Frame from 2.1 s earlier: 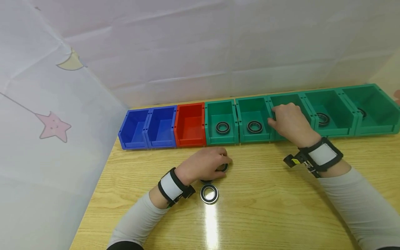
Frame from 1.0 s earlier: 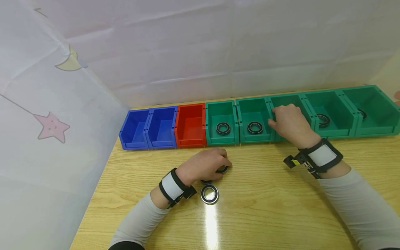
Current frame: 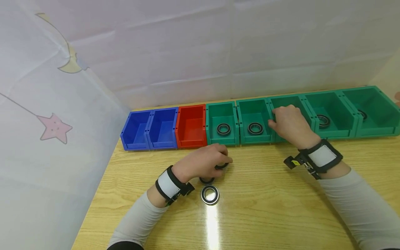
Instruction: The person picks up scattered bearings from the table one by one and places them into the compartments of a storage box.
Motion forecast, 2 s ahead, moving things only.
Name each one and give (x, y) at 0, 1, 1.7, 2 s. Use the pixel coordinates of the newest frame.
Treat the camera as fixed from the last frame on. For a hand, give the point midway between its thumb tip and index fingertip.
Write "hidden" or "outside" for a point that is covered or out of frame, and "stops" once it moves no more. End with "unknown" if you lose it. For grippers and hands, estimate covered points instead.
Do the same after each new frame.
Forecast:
black and silver ball bearing: (221, 164) (220, 158) (217, 148) (213, 139)
left hand: (232, 168) (231, 161) (229, 151) (223, 141)

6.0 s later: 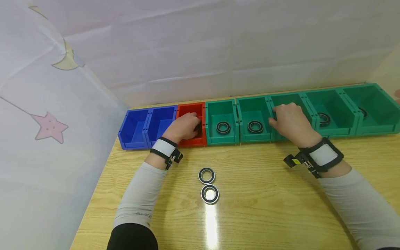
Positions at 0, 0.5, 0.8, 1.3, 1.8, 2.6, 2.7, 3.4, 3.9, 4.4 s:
left hand: (201, 130) (201, 132) (201, 132) (202, 132) (202, 130) (213, 163) (213, 170) (215, 181) stops

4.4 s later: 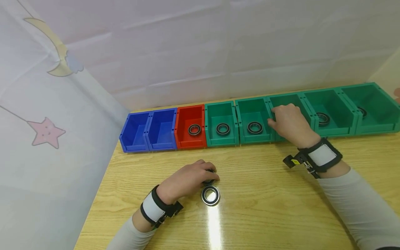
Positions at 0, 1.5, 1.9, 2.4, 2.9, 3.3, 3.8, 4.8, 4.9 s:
black and silver ball bearing: (209, 178) (204, 169) (201, 163) (197, 157) (194, 149) (188, 143) (177, 135) (165, 126) (164, 126)
left hand: (216, 184) (212, 174) (210, 169) (206, 162) (204, 154) (197, 147) (187, 138) (175, 127) (174, 126)

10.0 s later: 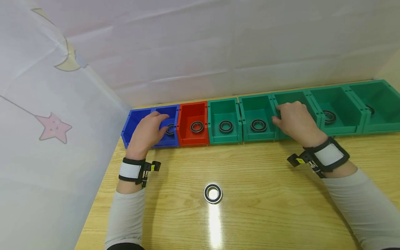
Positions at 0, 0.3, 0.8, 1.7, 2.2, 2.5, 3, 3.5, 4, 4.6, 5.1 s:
black and silver ball bearing: (213, 193) (213, 193) (213, 193) (213, 193) (213, 193) (214, 194) (214, 194) (214, 194) (214, 195) (212, 192) (207, 185)
left hand: (172, 123) (182, 123) (212, 156) (230, 198) (227, 202) (225, 201) (222, 200) (222, 201) (221, 202) (219, 200) (217, 194)

